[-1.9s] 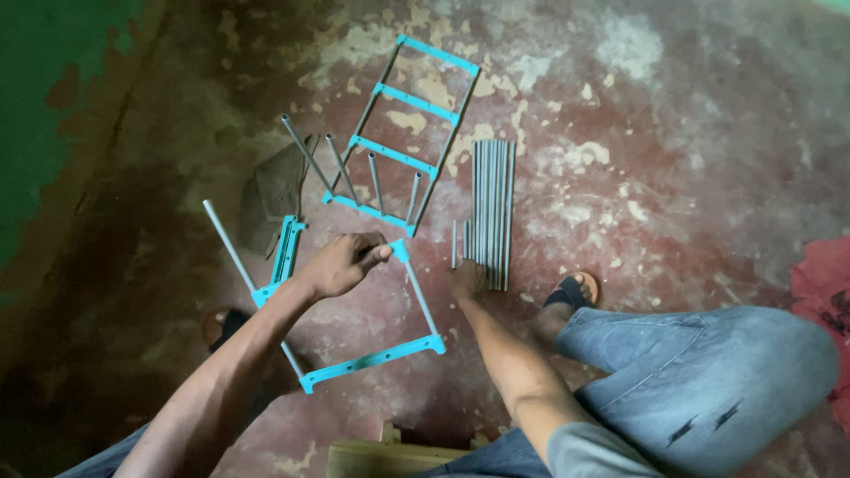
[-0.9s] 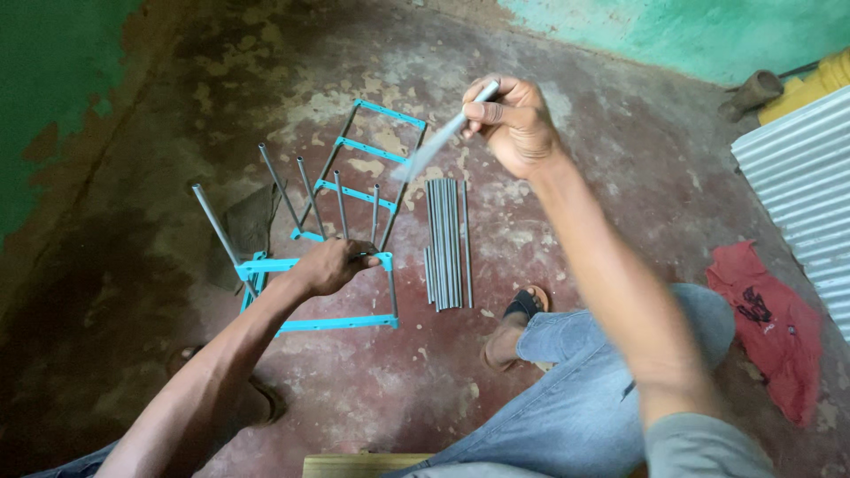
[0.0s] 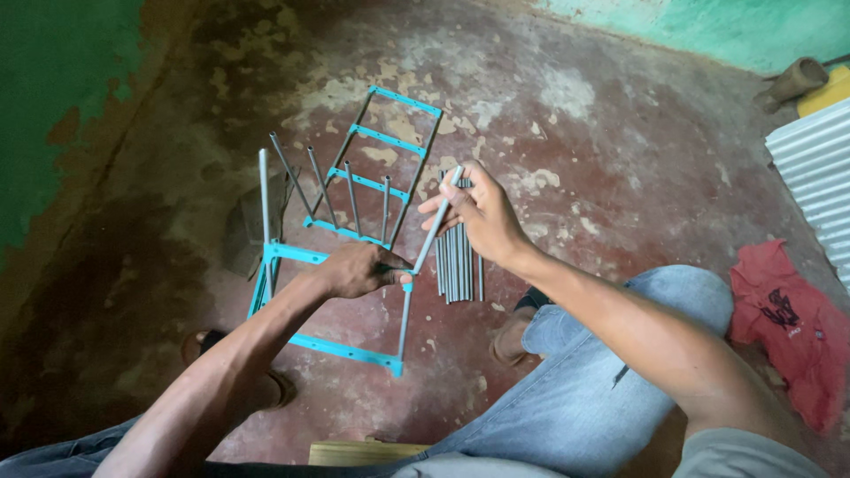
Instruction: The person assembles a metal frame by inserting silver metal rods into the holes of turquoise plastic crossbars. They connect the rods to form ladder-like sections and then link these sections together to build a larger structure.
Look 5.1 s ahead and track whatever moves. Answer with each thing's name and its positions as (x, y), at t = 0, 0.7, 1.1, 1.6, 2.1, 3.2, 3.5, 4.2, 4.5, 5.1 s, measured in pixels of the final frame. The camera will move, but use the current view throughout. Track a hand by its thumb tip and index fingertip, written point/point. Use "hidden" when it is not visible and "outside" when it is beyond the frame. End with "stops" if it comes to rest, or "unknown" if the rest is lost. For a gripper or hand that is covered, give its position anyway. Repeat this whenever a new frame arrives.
ladder-like frame section of rods and turquoise crossbars: (335, 263) (341, 267) (327, 266) (347, 256) (366, 154) (380, 127) (392, 131) (404, 131) (410, 166) (380, 190)
silver metal rod: (437, 220) (433, 235) (428, 272) (445, 316) (430, 258) (418, 245) (422, 250) (431, 249) (431, 255) (445, 241)
left hand: (408, 283)/(408, 272) (412, 297)/(415, 288) (390, 318)/(390, 310) (384, 343)/(370, 321) (253, 137)/(262, 123) (349, 199)/(356, 188) (355, 202)/(355, 204) (370, 204)/(373, 206) (371, 198)/(395, 179) (367, 193)/(401, 193)
right hand: (448, 186)/(447, 187) (439, 207)/(437, 208) (440, 258)/(450, 255) (423, 323)/(439, 322) (426, 252)/(406, 249) (394, 234)/(403, 244) (388, 235)/(409, 252) (386, 230)/(404, 243) (390, 227)/(403, 253) (413, 203)/(407, 227)

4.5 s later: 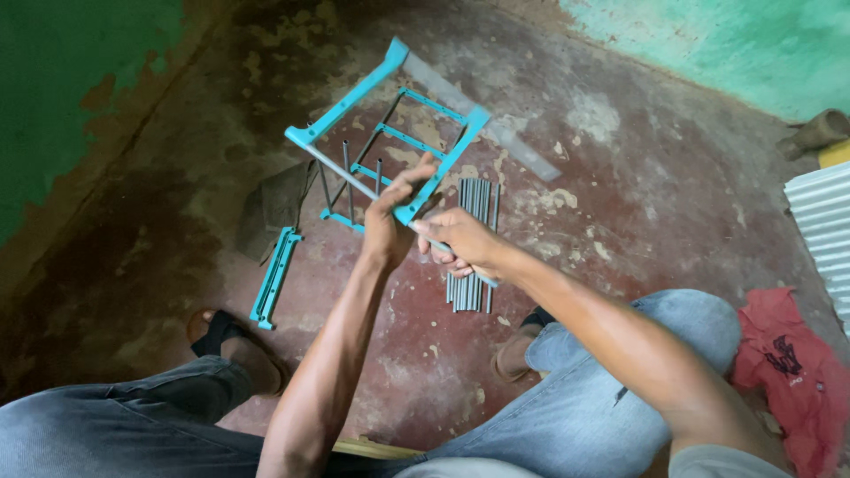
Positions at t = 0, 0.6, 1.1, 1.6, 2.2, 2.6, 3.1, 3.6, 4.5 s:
ladder-like frame section of rods and turquoise crossbars: (444, 167) (417, 186) (352, 173) (347, 157) (388, 144) (404, 137) (413, 188) (382, 182) (299, 179)
silver metal rod: (456, 255) (473, 241) (462, 218) (465, 208) (492, 185) (505, 168) (495, 253) (479, 227) (388, 157)
left hand: (402, 195)/(426, 180) (406, 186)/(436, 191) (248, 151)/(293, 150) (230, 152)/(267, 169) (301, 151)/(343, 142) (311, 148)/(344, 183) (326, 175)/(337, 211) (289, 178)/(311, 222) (229, 206)/(240, 229)
right hand: (419, 224)/(427, 251) (447, 202)/(437, 225) (477, 220)/(483, 201) (466, 249)/(445, 184) (490, 190)/(493, 164) (501, 176)/(505, 138) (483, 144)/(478, 147) (455, 142)/(448, 151) (396, 174)/(389, 176)

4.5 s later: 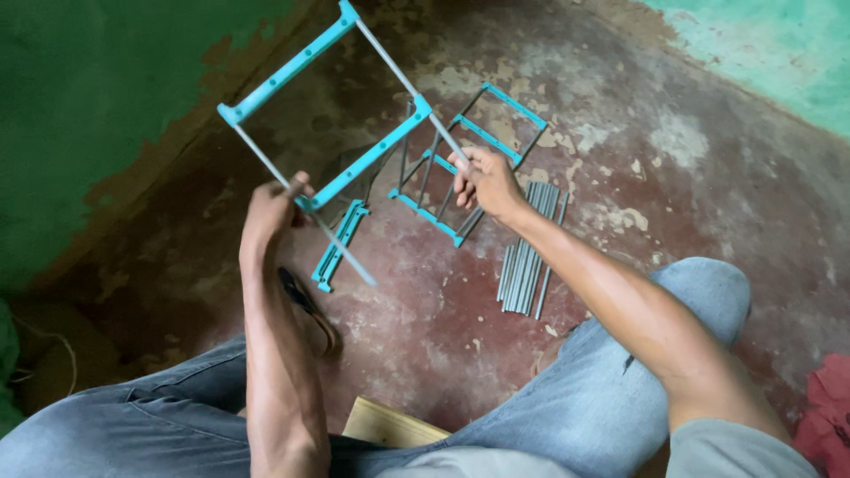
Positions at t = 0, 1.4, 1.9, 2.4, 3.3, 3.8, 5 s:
ladder-like frame section of rods and turquoise crossbars: (368, 157) (244, 181) (268, 172) (303, 143) (512, 181) (446, 159) (456, 201)
silver metal rod: (454, 146) (267, 100) (295, 92) (330, 42) (626, 109) (554, 44) (386, 118)
turquoise plastic crossbar: (344, 247) (344, 247) (354, 259) (440, 276) (593, 253) (554, 229) (582, 117)
left hand: (302, 173)/(308, 196) (266, 185)/(271, 179) (285, 176)/(289, 172) (319, 138)/(325, 137) (544, 185)/(526, 205) (485, 155)/(480, 173) (437, 188)/(466, 199)
right hand: (460, 164)/(452, 165) (334, 321)/(318, 295) (376, 315)/(375, 314) (464, 270)/(462, 262) (622, 178)/(614, 155) (526, 198)/(519, 170) (554, 160)/(565, 156)

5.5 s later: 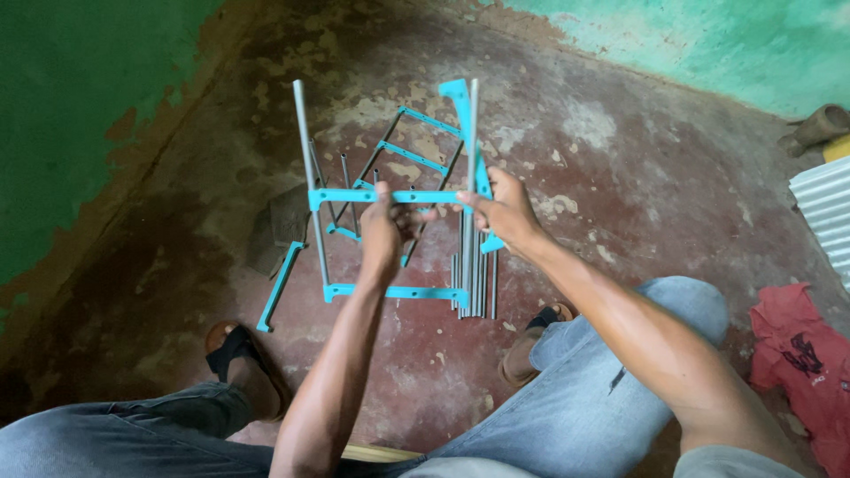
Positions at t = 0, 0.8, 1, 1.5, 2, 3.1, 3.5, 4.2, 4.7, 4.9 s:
ladder-like frame section of rods and turquoise crossbars: (392, 197) (416, 215) (414, 230) (415, 278) (421, 285) (418, 281) (419, 283) (417, 287) stops
silver metal rod: (304, 135) (340, 150) (343, 161) (392, 182) (410, 184) stops
turquoise plastic crossbar: (477, 162) (512, 186) (500, 213) (555, 152) (516, 188) (508, 193) stops
left hand: (384, 184)/(409, 203) (347, 158)/(361, 178) (343, 156)/(357, 185) (391, 184)/(391, 200) (409, 188)/(392, 206) stops
right hand: (462, 194)/(468, 187) (492, 214)/(501, 206) (484, 239)/(490, 233) (559, 173)/(552, 155) (517, 197)/(505, 168) (509, 207)/(499, 173) stops

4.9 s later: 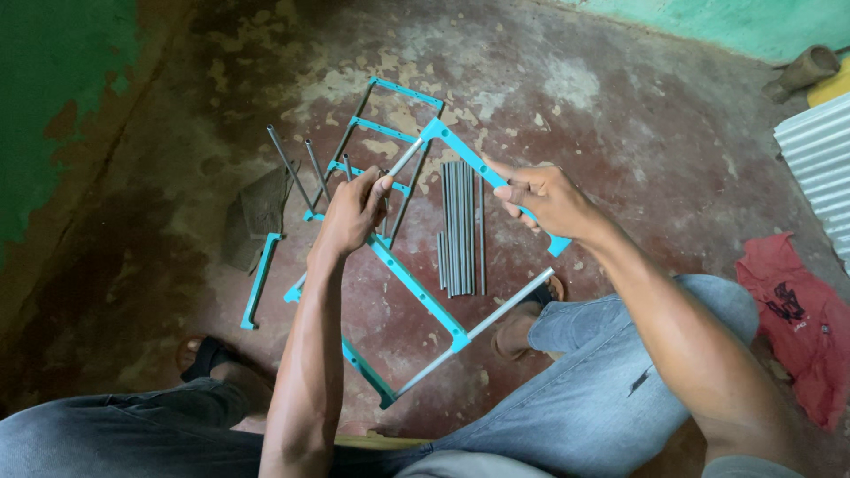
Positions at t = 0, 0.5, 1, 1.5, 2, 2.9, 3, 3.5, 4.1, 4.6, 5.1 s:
ladder-like frame section of rods and turquoise crossbars: (412, 285) (415, 282) (417, 290) (416, 317) (416, 330) (425, 300) (429, 302) (438, 292) (411, 278) (373, 218) (381, 218)
silver metal rod: (390, 175) (392, 179) (401, 210) (405, 227) (397, 226) (427, 190) (428, 190) (434, 185) (391, 162) (271, 133) (283, 139)
turquoise plastic crossbar: (498, 182) (493, 187) (501, 224) (508, 224) (506, 246) (525, 220) (527, 222) (537, 216) (499, 186) (383, 79) (390, 82)
left hand: (391, 176)/(375, 201) (392, 178)/(380, 201) (431, 189)/(427, 207) (437, 205)/(438, 227) (426, 206)/(422, 212) (412, 204)/(398, 217) (414, 205)/(398, 219) (417, 203)/(398, 215) (376, 185)/(367, 184) (276, 154)/(288, 185) (287, 161)/(300, 191)
right hand: (500, 195)/(485, 161) (494, 202)/(479, 167) (462, 203)/(454, 169) (453, 205)/(456, 209) (445, 198)/(453, 205) (471, 166)/(485, 184) (472, 167)/(483, 184) (476, 161)/(493, 182) (458, 162)/(464, 158) (484, 162)/(469, 150) (476, 156)/(467, 144)

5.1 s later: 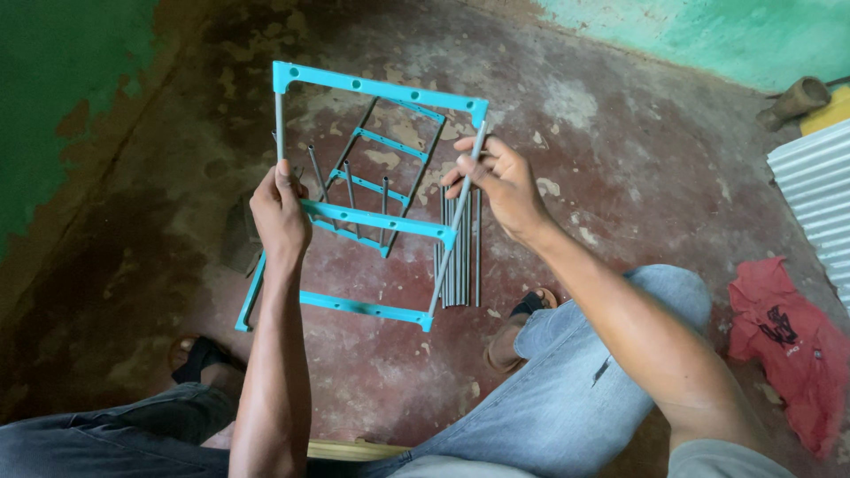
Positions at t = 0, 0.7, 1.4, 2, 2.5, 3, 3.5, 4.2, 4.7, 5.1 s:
ladder-like frame section of rods and turquoise crossbars: (372, 219) (412, 262) (436, 267) (446, 258) (445, 285) (443, 272) (447, 286) (459, 302) (417, 270) (418, 285)
silver metal rod: (280, 141) (340, 269) (363, 285) (383, 269) (374, 320) (374, 315) (383, 341) (397, 350) (347, 314) (350, 326)
turquoise plastic crossbar: (382, 89) (343, 202) (335, 230) (352, 228) (340, 250) (331, 242) (336, 280) (356, 294) (306, 250) (300, 274)
left hand: (283, 161)/(296, 191) (370, 183)/(353, 155) (382, 210)/(370, 196) (385, 215)/(380, 196) (369, 177)/(365, 199) (350, 149)/(356, 200) (371, 205)/(383, 245) (388, 221)/(410, 258) (337, 156)/(340, 196) (332, 147)/(352, 215)
right hand: (463, 161)/(456, 149) (417, 221)/(410, 222) (424, 226)/(419, 214) (437, 226)/(424, 207) (430, 221)/(424, 201) (447, 215)/(455, 217) (458, 241)/(478, 241) (467, 258)/(487, 261) (441, 236)/(458, 237) (431, 254)/(461, 256)

